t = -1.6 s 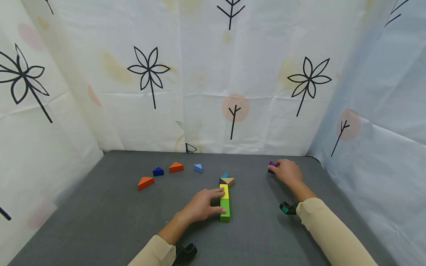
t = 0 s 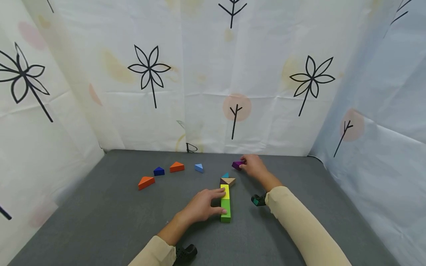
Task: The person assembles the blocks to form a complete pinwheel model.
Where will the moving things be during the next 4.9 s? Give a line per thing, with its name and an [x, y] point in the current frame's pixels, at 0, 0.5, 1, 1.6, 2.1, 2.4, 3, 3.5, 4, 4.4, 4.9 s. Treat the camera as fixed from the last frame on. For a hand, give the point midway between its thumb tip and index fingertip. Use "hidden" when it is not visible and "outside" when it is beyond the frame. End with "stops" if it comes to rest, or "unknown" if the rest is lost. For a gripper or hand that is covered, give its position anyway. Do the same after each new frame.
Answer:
purple triangular block: [238, 165] [229, 166] [227, 168] [226, 168] [224, 169] stops
right hand: [240, 164] [230, 164] [229, 163] [231, 167] [228, 169] [227, 170] [226, 171] [226, 171] [229, 168] [233, 173] [230, 191]

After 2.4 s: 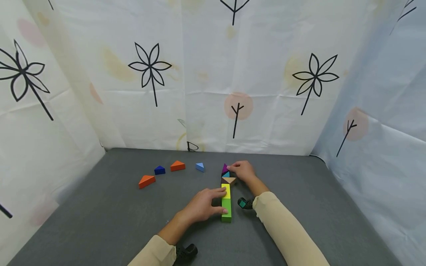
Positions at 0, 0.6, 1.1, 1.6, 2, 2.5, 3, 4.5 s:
left hand: [227, 203] [227, 203] [227, 203] [227, 203] [227, 202] [227, 202] [219, 190] [200, 169]
right hand: [228, 170] [228, 170] [227, 171] [230, 167] [234, 172] [231, 190] [226, 200] unknown

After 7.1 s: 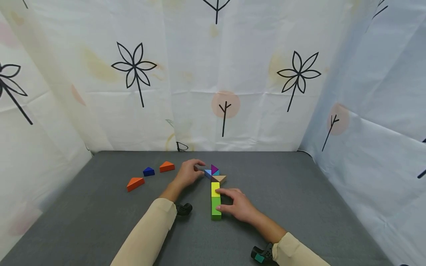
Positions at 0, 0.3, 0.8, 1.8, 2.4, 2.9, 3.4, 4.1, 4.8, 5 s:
orange triangular block: [167, 166] [167, 166] [167, 166] [171, 163] [181, 160] [192, 164] [198, 173] [203, 175] stops
left hand: [203, 170] [194, 164] [174, 162] [170, 162] [181, 159] [192, 165] [199, 173] [202, 172] stops

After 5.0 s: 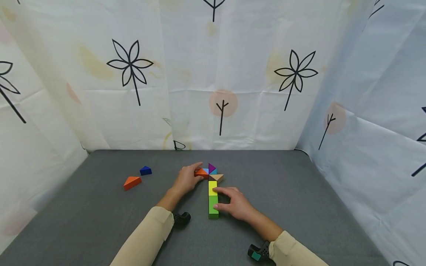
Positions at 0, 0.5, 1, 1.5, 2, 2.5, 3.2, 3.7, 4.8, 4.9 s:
dark blue triangular block: [145, 171] [145, 171] [145, 171] [145, 170] [146, 169] [148, 170] [160, 162] [176, 162] [199, 182] [200, 182]
left hand: [202, 171] [195, 169] [173, 163] [157, 164] [146, 168] [145, 170] [158, 162] [175, 162] [198, 183] [198, 183]

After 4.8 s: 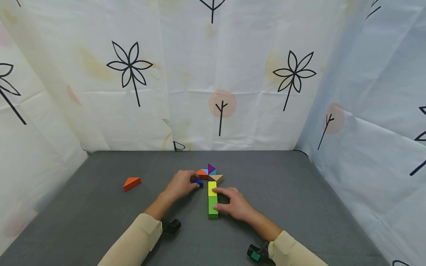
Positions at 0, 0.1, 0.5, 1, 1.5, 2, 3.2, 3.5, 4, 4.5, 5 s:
orange triangular block: [132, 183] [132, 183] [132, 183] [132, 183] [132, 183] [132, 183] hidden hidden [133, 181] [134, 181] [140, 177]
left hand: [198, 184] [198, 184] [197, 184] [201, 182] [203, 182] [202, 180] [153, 171] [144, 176] [133, 181] [132, 181] [139, 177]

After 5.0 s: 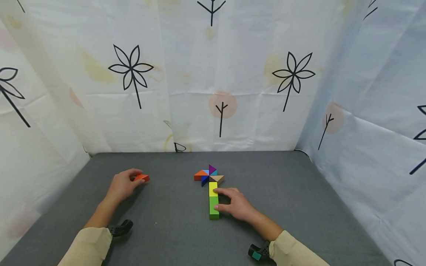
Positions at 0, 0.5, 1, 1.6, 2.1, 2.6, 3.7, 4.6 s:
orange triangular block: [142, 178] [152, 176] [163, 177] [179, 181] [194, 185] [198, 189] [206, 190] [206, 184]
left hand: [141, 178] [151, 176] [162, 176] [179, 180] [195, 184] [198, 188] [207, 196] [209, 188]

